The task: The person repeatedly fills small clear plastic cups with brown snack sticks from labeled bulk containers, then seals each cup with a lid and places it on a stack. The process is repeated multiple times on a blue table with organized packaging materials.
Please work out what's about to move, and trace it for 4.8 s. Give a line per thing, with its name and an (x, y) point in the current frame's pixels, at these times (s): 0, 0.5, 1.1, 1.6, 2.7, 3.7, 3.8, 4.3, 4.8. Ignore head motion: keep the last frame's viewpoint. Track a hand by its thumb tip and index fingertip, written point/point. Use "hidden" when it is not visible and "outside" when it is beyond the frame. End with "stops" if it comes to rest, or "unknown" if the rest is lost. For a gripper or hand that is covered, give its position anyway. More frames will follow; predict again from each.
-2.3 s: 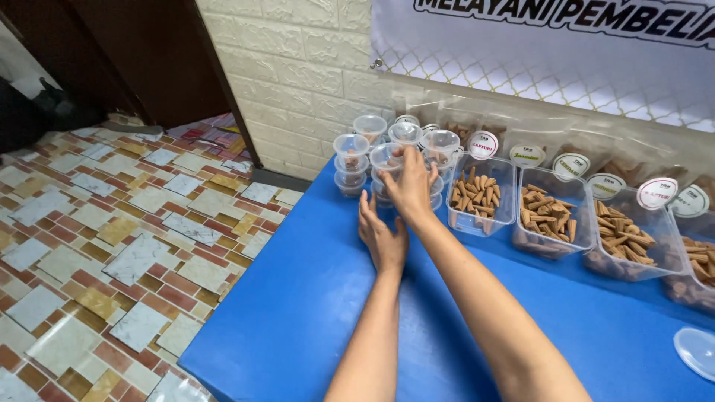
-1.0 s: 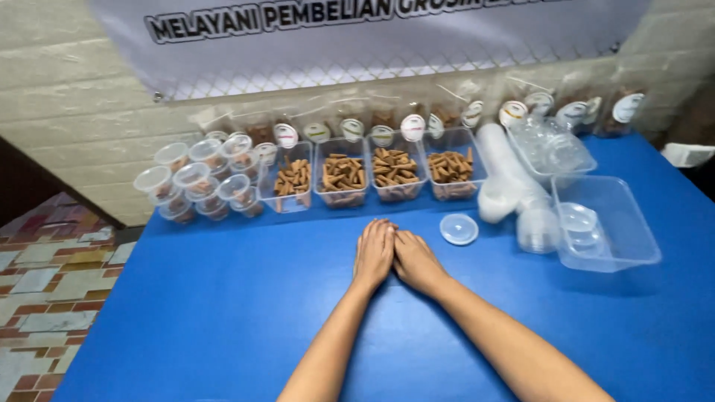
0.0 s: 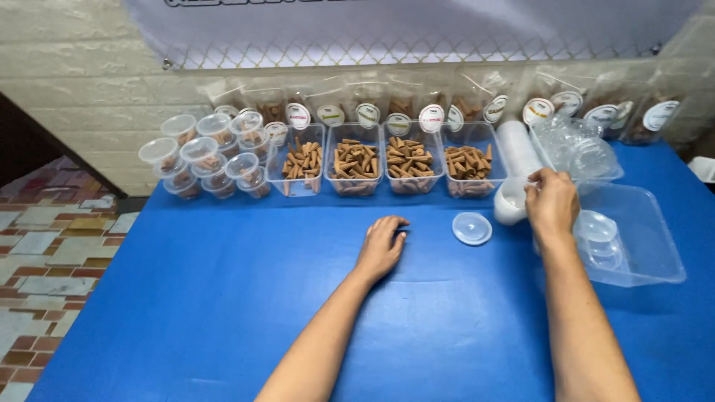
small clear plastic cup: (514, 197) (509, 175) (393, 222) (395, 223) (278, 206) (278, 203) (278, 203) (276, 202) (273, 201)
left hand: (403, 235)/(409, 225) (409, 237)/(399, 208) (401, 246)/(385, 203) (391, 247)/(388, 205) (296, 213)/(261, 195) (295, 212)/(264, 192) (295, 212)/(264, 192) (294, 210)/(262, 190) (293, 209)/(258, 189)
right hand: (530, 188)/(532, 182) (529, 164)/(529, 161) (386, 248)/(384, 232) (389, 242)/(389, 241) (308, 176)/(301, 166) (296, 160)/(302, 148) (301, 163)/(303, 150) (293, 175)/(287, 168) (287, 167)/(284, 162)

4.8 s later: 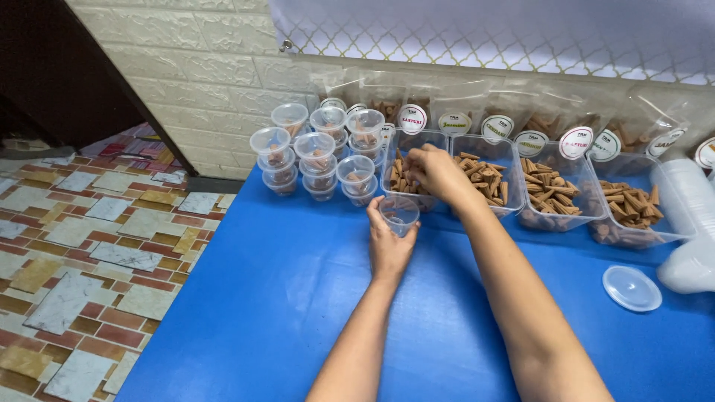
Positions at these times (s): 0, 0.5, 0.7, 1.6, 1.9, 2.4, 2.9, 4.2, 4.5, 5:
small clear plastic cup: (399, 213) (396, 222) (396, 223) (396, 221) (396, 215) (398, 215) (398, 214) (396, 220) (401, 214) (416, 223)
few brown snack sticks: (411, 171) hidden hidden (395, 212) (392, 217) (394, 219) (394, 218) hidden (399, 218) (411, 221)
left hand: (419, 225)/(383, 197) (418, 225)/(382, 198) (418, 225)/(383, 199) (417, 226)/(384, 199) (417, 224)/(379, 197) (416, 223)/(378, 198) (416, 223)/(377, 199) (420, 226)/(383, 201) (423, 221)/(384, 196) (438, 231)/(405, 203)
right hand: (412, 175)/(410, 169) (400, 215)/(396, 212) (399, 217)/(394, 216) (397, 225)/(395, 222) (403, 184)/(406, 185) (403, 181)/(416, 199) (411, 175)/(414, 176) (393, 211)/(392, 209) (416, 177)/(416, 174) (410, 177)/(414, 178)

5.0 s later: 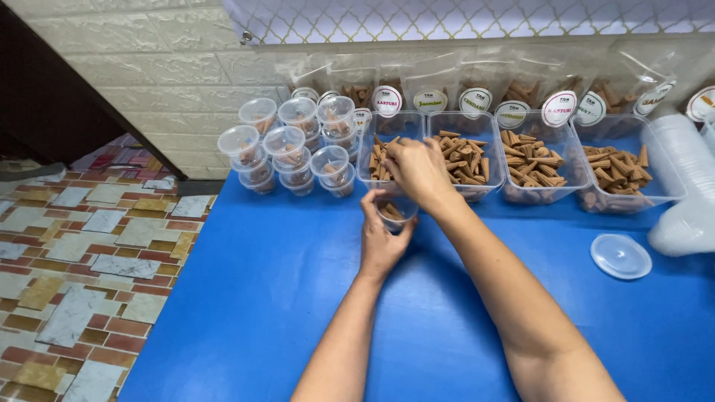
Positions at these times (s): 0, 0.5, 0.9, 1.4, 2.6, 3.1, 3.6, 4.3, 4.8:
small clear plastic cup: (395, 211) (452, 232) (530, 258) (539, 263) (534, 258) (538, 259) (541, 252) (515, 238) (511, 244)
round clear plastic lid: (620, 256) (620, 256) (606, 249) (611, 253) (485, 305) (497, 303) (522, 240) (491, 228) (488, 235)
few brown snack sticks: (391, 210) (446, 234) (525, 263) (533, 265) (529, 262) (531, 263) (538, 254) (512, 238) (508, 242)
left hand: (419, 218)/(383, 192) (470, 252)/(441, 209) (556, 278)/(514, 233) (563, 289)/(526, 234) (555, 279)/(521, 231) (556, 283)/(523, 230) (550, 280)/(516, 225) (495, 221)/(491, 218) (500, 225)/(499, 225)
right hand: (388, 163)/(392, 164) (546, 240)/(549, 245) (591, 261)/(601, 238) (619, 255)/(624, 238) (625, 266)/(636, 242) (558, 334)/(539, 319) (562, 242)/(557, 224) (543, 224)/(533, 212) (529, 232)/(521, 223)

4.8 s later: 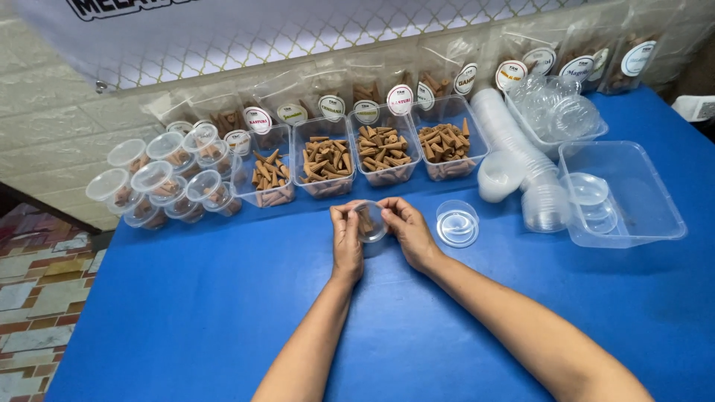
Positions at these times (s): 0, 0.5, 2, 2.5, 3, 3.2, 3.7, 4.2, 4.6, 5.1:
small clear plastic cup: (369, 223) (360, 220) (380, 217) (385, 215) (384, 214) (385, 219) (388, 218) (387, 215) (396, 212) (380, 200)
round clear plastic lid: (368, 220) (360, 217) (380, 214) (385, 213) (384, 212) (385, 216) (388, 216) (387, 213) (396, 208) (380, 198)
left hand: (351, 210)/(353, 210) (335, 205)/(342, 205) (368, 210)/(360, 200) (372, 212)/(371, 203) (370, 210)/(370, 200) (371, 211)/(375, 202) (374, 209)/(378, 192) (377, 213)/(374, 201) (396, 224)/(382, 191) (372, 210)/(354, 179)
right hand: (382, 209)/(377, 203) (371, 213)/(368, 203) (396, 200)/(392, 196) (400, 196)/(390, 193) (401, 195)/(392, 192) (398, 196)/(388, 195) (398, 196)/(391, 195) (402, 194)/(392, 193) (411, 192)/(402, 190) (376, 217)/(384, 182)

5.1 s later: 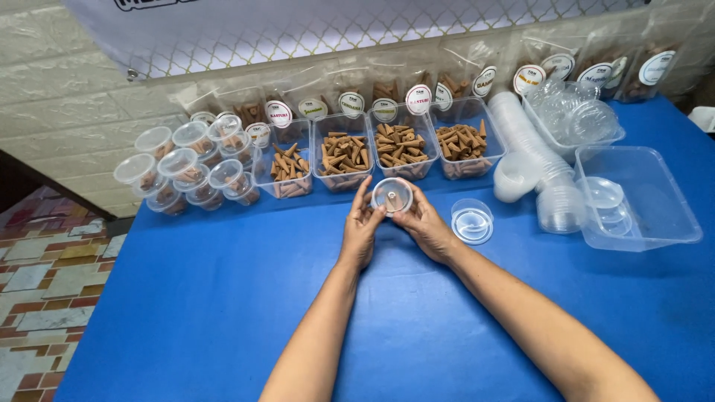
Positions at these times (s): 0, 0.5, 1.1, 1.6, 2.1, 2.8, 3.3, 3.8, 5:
small clear plastic cup: (392, 198) (392, 198) (389, 196) (245, 180) (208, 166) (216, 166) stops
round clear plastic lid: (392, 195) (392, 196) (388, 193) (241, 175) (205, 162) (214, 161) stops
left hand: (385, 206)/(369, 176) (387, 204)/(381, 178) (353, 201)/(357, 182) (244, 223)/(221, 222) (254, 208)/(207, 200) (257, 202)/(213, 196) (256, 210)/(206, 198) (272, 216)/(263, 213) (372, 218)/(378, 214)
right hand: (390, 213)/(398, 180) (388, 212)/(399, 175) (378, 214)/(384, 181) (228, 201)/(227, 172) (191, 183)/(192, 155) (209, 184)/(205, 156) (231, 190)/(226, 162) (395, 242)/(392, 241) (517, 169)/(520, 161)

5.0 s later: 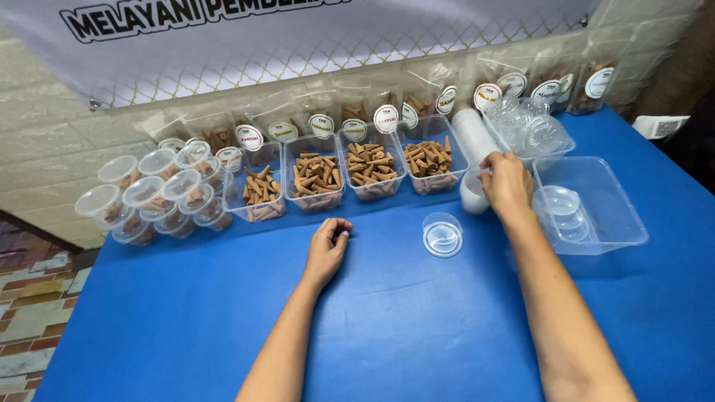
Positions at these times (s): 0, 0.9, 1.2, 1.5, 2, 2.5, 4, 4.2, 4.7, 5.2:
small clear plastic cup: (478, 184) (415, 187) (354, 235) (285, 229) (237, 238) (240, 235) stops
few brown snack sticks: hidden hidden hidden hidden hidden hidden (229, 197) (228, 223) (241, 237) (237, 236)
left hand: (346, 233)/(351, 228) (373, 251)/(353, 209) (373, 256)/(354, 210) (311, 230)/(269, 216) (260, 235)/(220, 232) (265, 236)/(223, 230) (260, 229)/(220, 223) (261, 232)/(221, 224) (265, 235)/(224, 226) (262, 235)/(216, 227)
right hand: (482, 177)/(484, 168) (425, 172)/(421, 168) (365, 225)/(359, 214) (356, 249)/(347, 238) (335, 247)/(327, 249) (247, 183)/(245, 182) (230, 198)/(229, 191) (238, 226)/(238, 222) (238, 223)/(242, 223) (223, 200)/(255, 210)

